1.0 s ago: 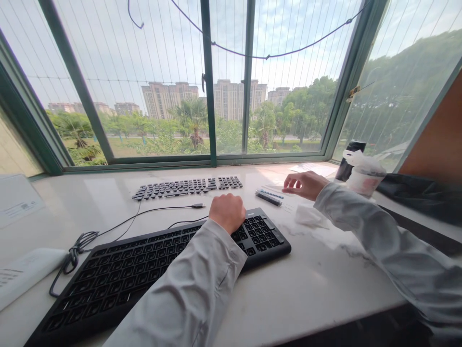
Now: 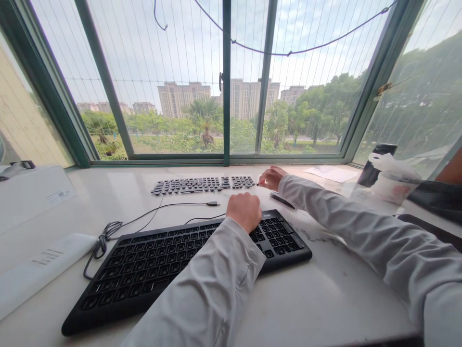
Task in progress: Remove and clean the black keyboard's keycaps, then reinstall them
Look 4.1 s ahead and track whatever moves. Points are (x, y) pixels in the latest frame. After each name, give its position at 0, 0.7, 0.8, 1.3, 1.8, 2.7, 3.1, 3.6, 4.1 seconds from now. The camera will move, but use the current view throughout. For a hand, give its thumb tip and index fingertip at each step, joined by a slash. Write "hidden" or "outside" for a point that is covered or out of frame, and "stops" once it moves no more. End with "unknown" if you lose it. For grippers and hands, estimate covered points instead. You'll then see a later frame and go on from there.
long black keycap: (265, 198) (300, 239) (300, 239) (296, 241) (297, 241) hidden hidden hidden (297, 242)

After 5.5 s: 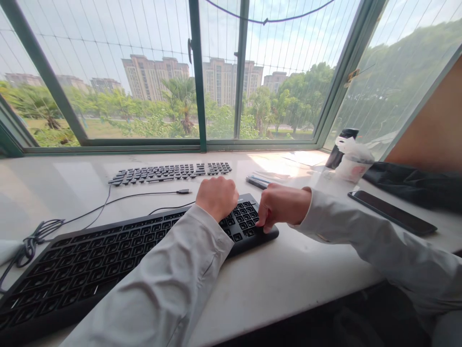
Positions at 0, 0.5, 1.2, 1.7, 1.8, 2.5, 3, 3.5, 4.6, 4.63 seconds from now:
long black keycap: hidden hidden hidden (228, 166) (228, 166) (228, 166) (228, 166) hidden (257, 198) (258, 200)
right hand: (266, 230)/(258, 226) (266, 230)/(257, 226) (265, 230)/(256, 226) (263, 222)/(259, 221) (262, 222)/(260, 222) (254, 197)/(255, 195) (238, 170)/(239, 168) (230, 170)/(232, 169) (259, 200)/(256, 198) (260, 202)/(257, 199)

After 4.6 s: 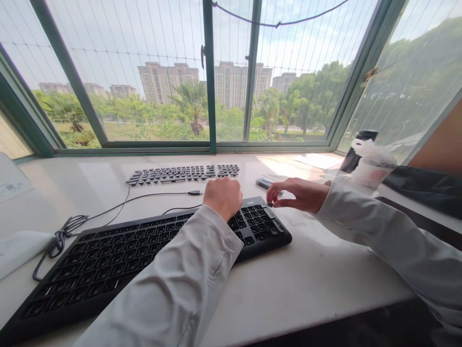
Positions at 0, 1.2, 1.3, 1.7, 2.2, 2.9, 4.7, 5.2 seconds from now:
long black keycap: (271, 204) (273, 223) (272, 222) hidden hidden (274, 218) hidden hidden
right hand: (272, 206)/(269, 203) (270, 225)/(269, 225) (269, 224)/(269, 227) (269, 224)/(266, 229) (271, 223)/(272, 232) (271, 224)/(266, 222) (269, 223)/(269, 229) (270, 223)/(264, 227)

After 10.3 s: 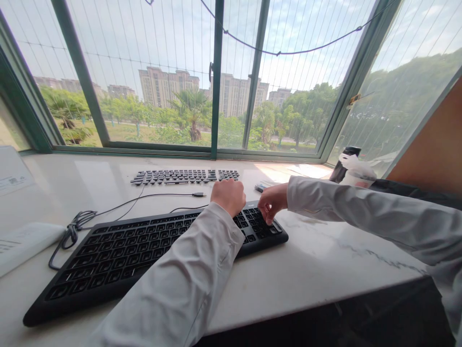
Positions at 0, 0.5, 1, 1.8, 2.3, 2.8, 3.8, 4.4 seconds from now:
small black keycap: hidden (238, 177) (238, 177) (241, 172) (263, 182) (266, 190) (270, 218) (269, 220)
left hand: (243, 192)/(237, 193) (243, 192)/(237, 193) (239, 193)/(233, 195) (239, 193)/(233, 196) (256, 194)/(250, 190) (264, 197)/(260, 190) (246, 194)/(247, 196) (247, 195)/(248, 197)
right hand: (269, 227)/(268, 222) (265, 212)/(265, 207) (244, 178)/(245, 176) (242, 172)/(243, 175) (261, 187)/(260, 189) (263, 194)/(261, 199) (266, 221)/(263, 217) (265, 220)/(263, 218)

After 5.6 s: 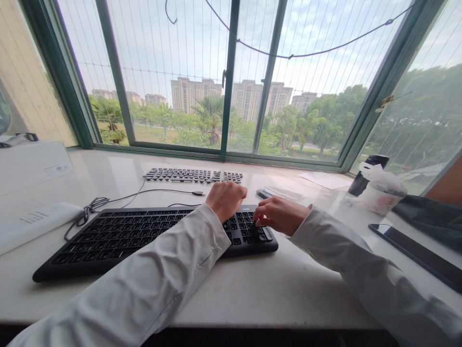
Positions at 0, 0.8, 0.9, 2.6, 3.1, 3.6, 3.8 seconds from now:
right hand: (259, 225)/(256, 224) (256, 224)/(254, 225) (257, 225)/(253, 225) (268, 196)/(270, 203) (262, 180)/(260, 178) unknown

